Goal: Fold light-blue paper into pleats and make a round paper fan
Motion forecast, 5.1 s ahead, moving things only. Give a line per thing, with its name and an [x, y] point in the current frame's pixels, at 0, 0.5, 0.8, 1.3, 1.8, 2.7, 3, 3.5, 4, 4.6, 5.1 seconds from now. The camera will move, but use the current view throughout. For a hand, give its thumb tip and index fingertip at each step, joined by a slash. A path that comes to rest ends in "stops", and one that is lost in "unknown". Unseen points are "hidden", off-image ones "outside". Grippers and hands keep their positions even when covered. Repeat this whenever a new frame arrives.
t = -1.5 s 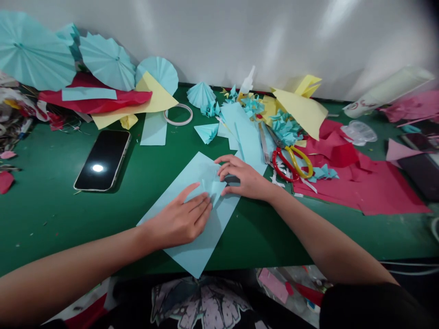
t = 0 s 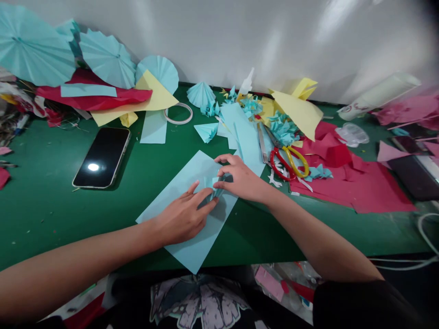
small light-blue paper with pleats: [212, 186] [214, 187] [215, 189] [214, 189] [212, 193] [213, 194] [213, 194] [214, 192] [215, 191] [215, 189] [219, 190]
left hand: [203, 212]/[217, 200] [204, 210]/[218, 201] [204, 209]/[219, 197] [202, 211]/[215, 201] [205, 217]/[206, 215] [206, 216]/[206, 211] [206, 217]/[203, 215] [206, 217]/[207, 212] [208, 219]/[216, 211] [210, 217]/[219, 203] [210, 217]/[220, 198]
right hand: [213, 185]/[219, 184] [212, 191]/[219, 188] [212, 187]/[222, 190] [214, 184]/[223, 189] [216, 184]/[223, 190] [216, 187]/[223, 190] [217, 185]/[224, 188] [219, 185]/[227, 188] [220, 186]/[226, 189] [222, 187]/[228, 190] [222, 189]/[229, 190]

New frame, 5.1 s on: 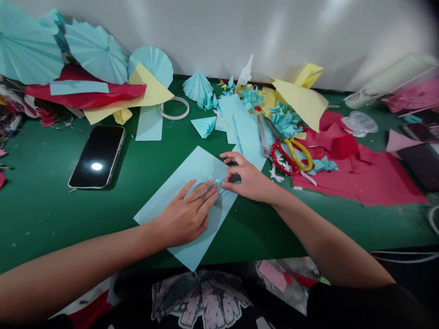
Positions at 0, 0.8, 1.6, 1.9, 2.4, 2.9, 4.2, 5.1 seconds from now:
left hand: [209, 214]/[219, 195] [208, 214]/[219, 197] [209, 214]/[219, 198] [209, 215]/[218, 199] [206, 217]/[214, 206] [203, 219]/[201, 222] [207, 221]/[211, 209] [207, 221]/[209, 207]
right hand: [221, 185]/[228, 187] [217, 188]/[224, 181] [229, 178]/[228, 175] [223, 185]/[214, 189] [226, 186]/[215, 179] [226, 186]/[215, 180] [227, 185]/[214, 178] [216, 189]/[216, 173]

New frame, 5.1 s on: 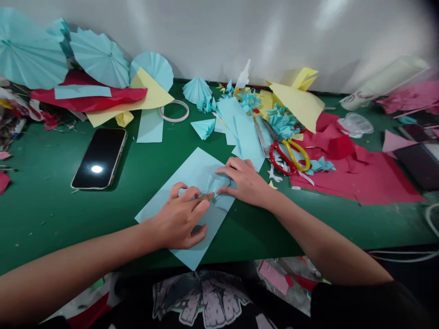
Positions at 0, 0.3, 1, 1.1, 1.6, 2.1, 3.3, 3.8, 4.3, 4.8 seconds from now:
left hand: [207, 221]/[209, 207] [206, 221]/[210, 206] [205, 212]/[212, 201] [205, 211]/[211, 201] [203, 211]/[213, 201] [204, 213]/[212, 202] [202, 209]/[208, 199] [201, 207]/[205, 201] [205, 211]/[205, 202] [203, 212]/[200, 208]
right hand: [216, 190]/[216, 173] [219, 183]/[220, 170] [213, 189]/[214, 185] [212, 189]/[215, 185] [219, 185]/[214, 192] [216, 186]/[214, 192] [217, 185]/[216, 190] [219, 188]/[207, 196] [221, 187]/[205, 197] [221, 186]/[204, 198]

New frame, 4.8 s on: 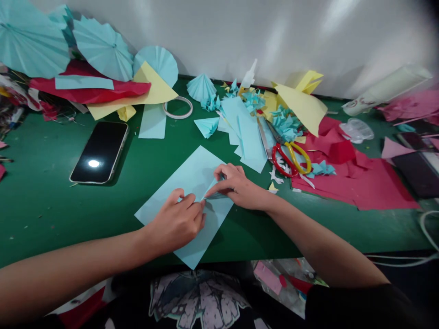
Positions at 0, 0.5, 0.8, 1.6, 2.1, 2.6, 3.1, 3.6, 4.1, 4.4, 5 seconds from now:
left hand: [205, 211]/[202, 206] [202, 207]/[200, 207] [204, 207]/[200, 207] [206, 209]/[207, 196] [206, 210]/[208, 199] [206, 212]/[213, 195] [206, 212]/[212, 195] [205, 209]/[207, 199] [205, 210]/[207, 201] [204, 209]/[207, 201] [204, 209]/[213, 195]
right hand: [223, 186]/[205, 197] [223, 185]/[205, 198] [224, 186]/[205, 198] [221, 187]/[210, 196] [220, 186]/[217, 192] [224, 186]/[219, 192] [232, 187]/[219, 193] [233, 184]/[224, 190] [230, 186]/[230, 192] [221, 185]/[233, 190] [220, 187]/[213, 178]

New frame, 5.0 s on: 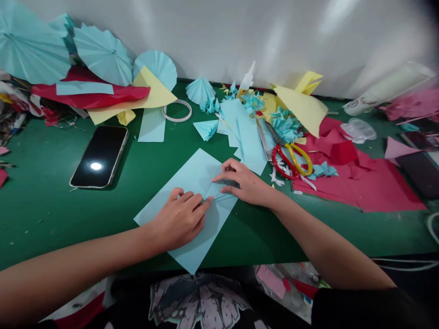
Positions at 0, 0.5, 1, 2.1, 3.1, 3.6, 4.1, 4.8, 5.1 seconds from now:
left hand: [203, 212]/[212, 199] [205, 213]/[212, 198] [204, 213]/[214, 197] [206, 218]/[219, 205] [205, 216]/[214, 203] [206, 214]/[215, 193] [208, 216]/[216, 195] [206, 215]/[215, 199] [204, 215]/[214, 200]
right hand: [219, 190]/[212, 181] [219, 185]/[224, 179] [220, 186]/[224, 185] [219, 182]/[222, 183] [211, 181]/[217, 182] [214, 180]/[219, 182] [210, 181]/[215, 182] [215, 176]/[219, 183] [207, 183]/[217, 186]

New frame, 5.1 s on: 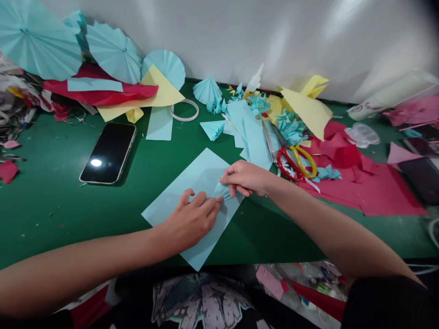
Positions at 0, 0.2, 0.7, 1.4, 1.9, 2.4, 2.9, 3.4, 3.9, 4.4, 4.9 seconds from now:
left hand: [211, 214]/[221, 199] [212, 213]/[221, 198] [207, 214]/[220, 200] [207, 216]/[217, 200] [204, 216]/[217, 203] [206, 219]/[215, 209] [206, 223]/[214, 210] [212, 208]/[214, 201] [204, 211]/[216, 204] [208, 215]/[217, 204] [211, 215]/[217, 203]
right hand: [214, 182]/[224, 186] [213, 181]/[223, 182] [220, 187]/[230, 187] [222, 189]/[231, 187] [222, 190]/[231, 188] [221, 187]/[230, 189] [222, 189]/[232, 190] [223, 189]/[233, 191] [223, 188]/[232, 191] [224, 188]/[232, 190] [239, 181]/[234, 179]

